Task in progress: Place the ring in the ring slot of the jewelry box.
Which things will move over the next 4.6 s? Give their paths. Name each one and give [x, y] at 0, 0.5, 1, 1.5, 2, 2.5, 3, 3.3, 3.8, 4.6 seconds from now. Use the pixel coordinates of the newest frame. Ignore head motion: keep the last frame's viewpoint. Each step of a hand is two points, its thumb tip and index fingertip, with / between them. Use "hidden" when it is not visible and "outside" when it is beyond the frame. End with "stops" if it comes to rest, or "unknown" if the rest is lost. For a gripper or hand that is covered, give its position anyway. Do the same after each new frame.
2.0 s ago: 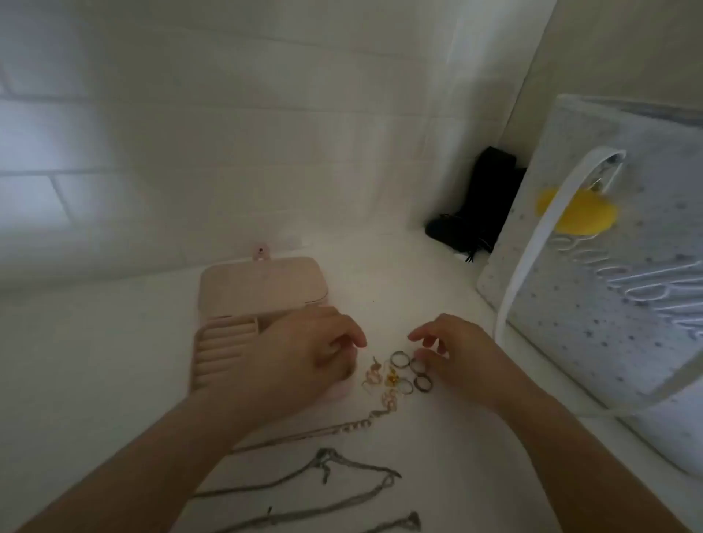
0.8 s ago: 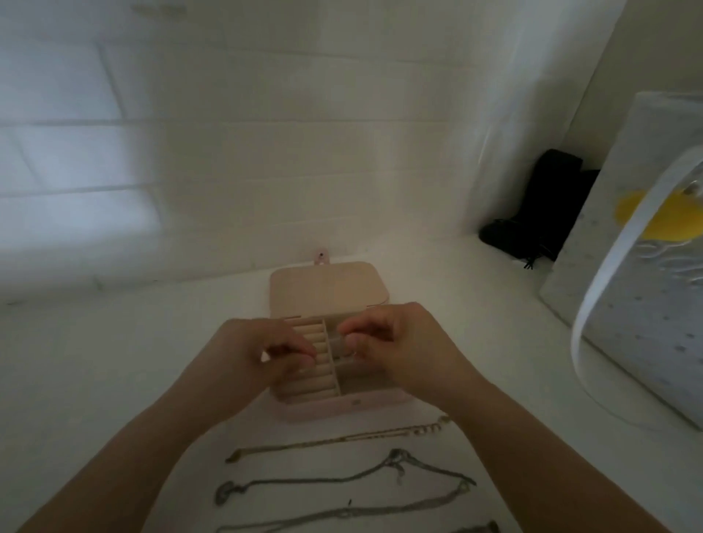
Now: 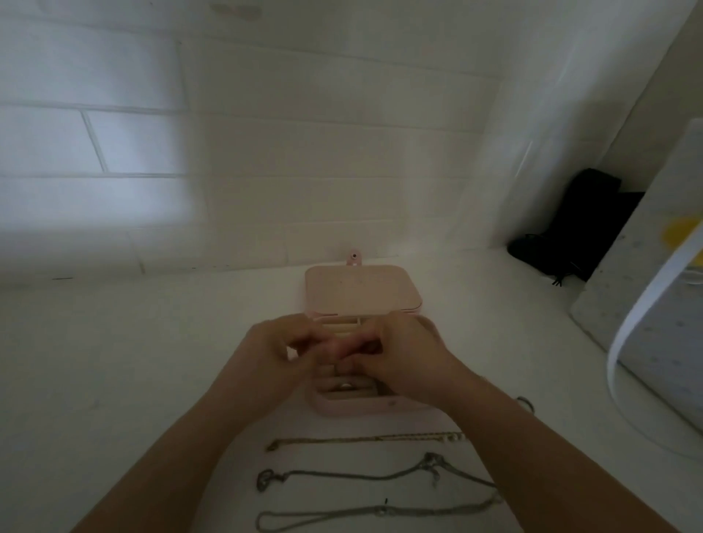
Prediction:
dark metal ring: [525, 406] [526, 406] [527, 407] [534, 400] [529, 362] [382, 343] [376, 341] [377, 341] [373, 339] hidden
left hand: [344, 352]/[347, 349] [362, 327]/[371, 328] [530, 393]/[536, 374] [530, 387]/[523, 381] [495, 337]/[513, 333] [350, 343]/[379, 341] [335, 351]/[357, 335] [340, 355]/[356, 343] [344, 361]/[362, 343] [335, 343]/[340, 335]
right hand: [337, 358]/[326, 348] [397, 326]/[385, 314] [514, 410]/[509, 395] [529, 403]/[530, 404] [518, 361]/[518, 352] [374, 342]/[364, 334] [368, 341]/[361, 335] [368, 340]/[362, 333] [364, 338]/[360, 328] [332, 340]/[321, 337]

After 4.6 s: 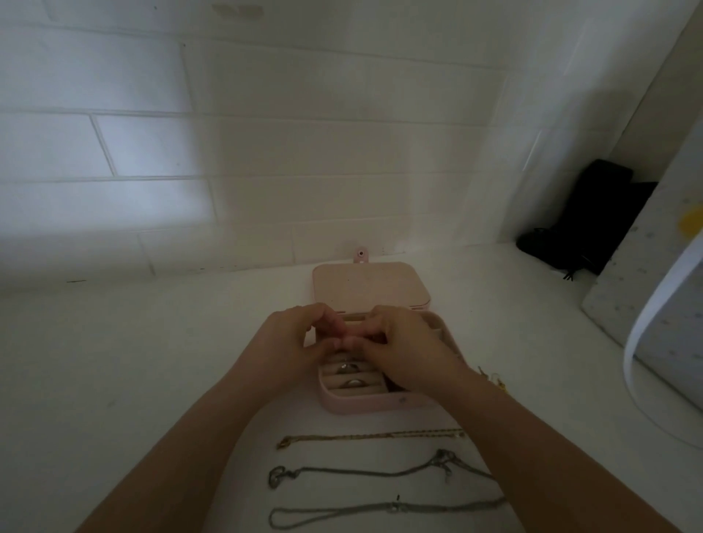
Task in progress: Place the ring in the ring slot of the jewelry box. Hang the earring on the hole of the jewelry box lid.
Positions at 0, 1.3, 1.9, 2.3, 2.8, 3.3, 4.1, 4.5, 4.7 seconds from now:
pink jewelry box with hinged lid: [371, 315] [371, 315] [371, 315] [371, 315] [371, 315] [385, 322] [402, 324] stops
pink perforated earring panel: [370, 286] [370, 286] [370, 286] [370, 286] [370, 286] [380, 277] [397, 275] stops
pearl circle drop earring: hidden [497, 382] [509, 375] [505, 357] [459, 304] [434, 305] [452, 258] [451, 266] [453, 266]
left hand: [344, 340]/[349, 332] [480, 397]/[482, 404] [509, 381]/[499, 364] [510, 338]/[502, 343] [368, 260]/[356, 255] [338, 263]/[339, 241] [353, 245]/[350, 222] stops
right hand: [341, 338]/[329, 334] [477, 383]/[460, 369] [490, 359]/[498, 357] [493, 338]/[502, 333] [453, 302]/[450, 306] [431, 303]/[428, 305] [455, 247]/[452, 253] stops

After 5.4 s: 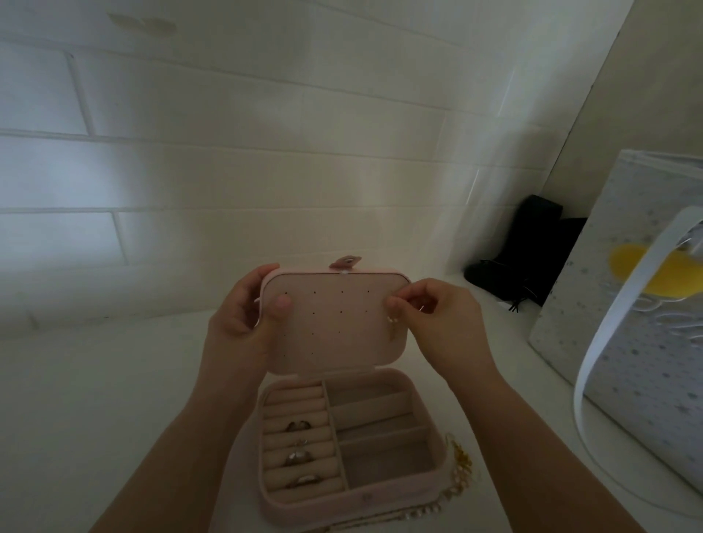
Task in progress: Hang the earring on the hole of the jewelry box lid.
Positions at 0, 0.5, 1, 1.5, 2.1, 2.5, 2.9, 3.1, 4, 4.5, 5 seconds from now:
pink jewelry box with hinged lid: [342, 385] [357, 388] [364, 395] [362, 398] [357, 396] [347, 393] [332, 390] [329, 391] [333, 393] [354, 400] [356, 405]
pink perforated earring panel: [336, 323] [344, 325] [349, 328] [348, 330] [345, 330] [340, 328] [328, 325] [328, 326] [331, 328] [343, 332] [344, 335]
gold drop earring: [461, 457] [461, 457] [461, 457] [460, 449] [459, 438] [377, 346] [353, 323] [352, 324] [340, 324] stops
right hand: [387, 297]/[389, 300] [386, 335]/[396, 319] [445, 430]/[444, 414] [447, 440]/[446, 435] [460, 415]/[456, 411] [397, 310]/[390, 294] [361, 294]/[359, 293] [353, 291]/[355, 295] [341, 291]/[336, 288] [457, 449]/[453, 450] [450, 473]/[463, 473]

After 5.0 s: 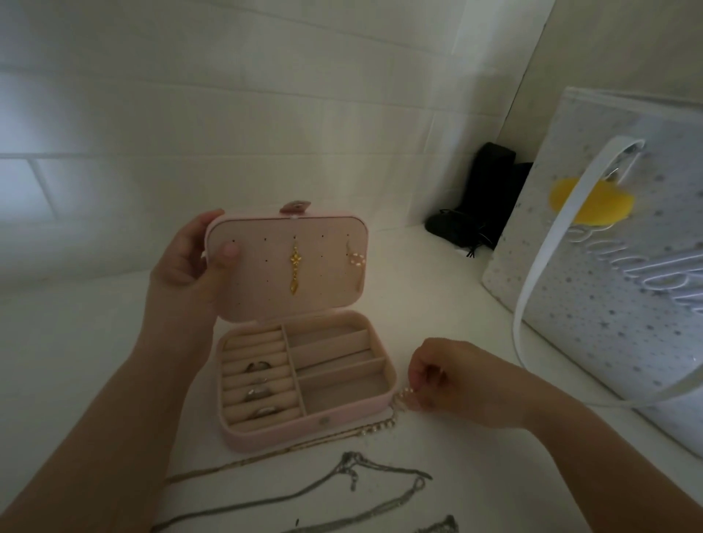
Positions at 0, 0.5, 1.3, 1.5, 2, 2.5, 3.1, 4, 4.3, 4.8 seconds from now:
pearl circle drop earring: [405, 397] [393, 338] [354, 318] [344, 325] [334, 325] [336, 270] [326, 263] stops
right hand: [403, 394]/[413, 391] [402, 324]/[385, 328] [354, 315]/[345, 306] [346, 322]/[336, 317] [334, 315]/[323, 311] [340, 252]/[339, 240] [337, 237]/[339, 232] [340, 233]/[340, 242] [335, 229]/[346, 236] [339, 241]/[352, 244]

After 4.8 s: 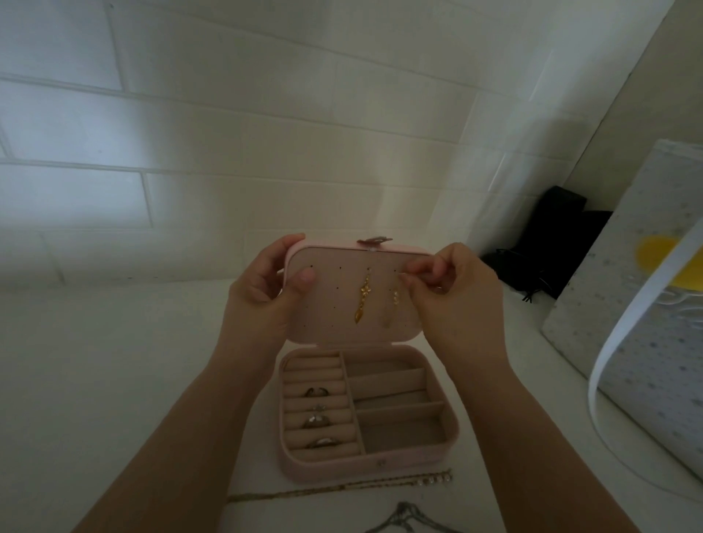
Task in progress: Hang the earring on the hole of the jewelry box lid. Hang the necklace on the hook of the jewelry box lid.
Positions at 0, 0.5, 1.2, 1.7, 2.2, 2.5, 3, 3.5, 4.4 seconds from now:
pink perforated earring panel: [359, 297] [360, 297] [359, 297] [359, 296] [359, 296] [355, 293] [354, 294] [352, 294] [362, 391]
left hand: [312, 272]/[307, 239] [312, 273]/[307, 238] [314, 273]/[307, 237] [315, 274]/[306, 237] [316, 273]/[307, 241] [313, 275]/[301, 236] [289, 267]/[296, 236] [287, 266]/[298, 235] [298, 311]/[288, 279]
right hand: [409, 276]/[429, 282] [414, 269]/[430, 279] [409, 277]/[421, 287] [400, 273]/[387, 262] [396, 280]/[392, 273] [455, 329]/[444, 317] [417, 291]/[418, 249] [363, 237]/[366, 240] [384, 441]/[381, 450]

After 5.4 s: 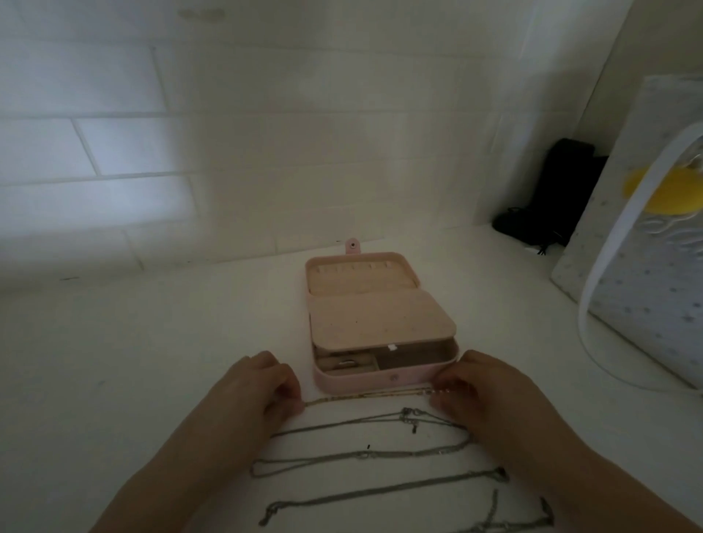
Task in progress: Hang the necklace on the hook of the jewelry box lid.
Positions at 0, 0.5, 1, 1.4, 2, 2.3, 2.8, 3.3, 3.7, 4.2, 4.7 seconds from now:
gold necklace with pearls: [368, 395] [391, 379] [385, 199] [348, 251] [327, 256] [326, 267] [328, 264] [329, 260] [323, 266] [327, 271] [337, 274]
left hand: [309, 394]/[302, 400] [367, 329]/[343, 337] [356, 174]/[373, 173] [344, 239]/[362, 236] [312, 252]/[311, 256] [311, 256]/[305, 255] [331, 263]/[347, 269] [305, 243]/[303, 258] [318, 253]/[297, 261] [313, 264]/[305, 268] [320, 267]/[342, 266]
right hand: [424, 390]/[423, 383] [443, 408]/[451, 415] [398, 225]/[381, 248] [342, 199]/[338, 221] [333, 251]/[333, 257] [330, 258]/[332, 262] [349, 276]/[341, 274] [344, 245]/[342, 258] [318, 258]/[339, 259] [330, 274]/[346, 263] [352, 276]/[336, 274]

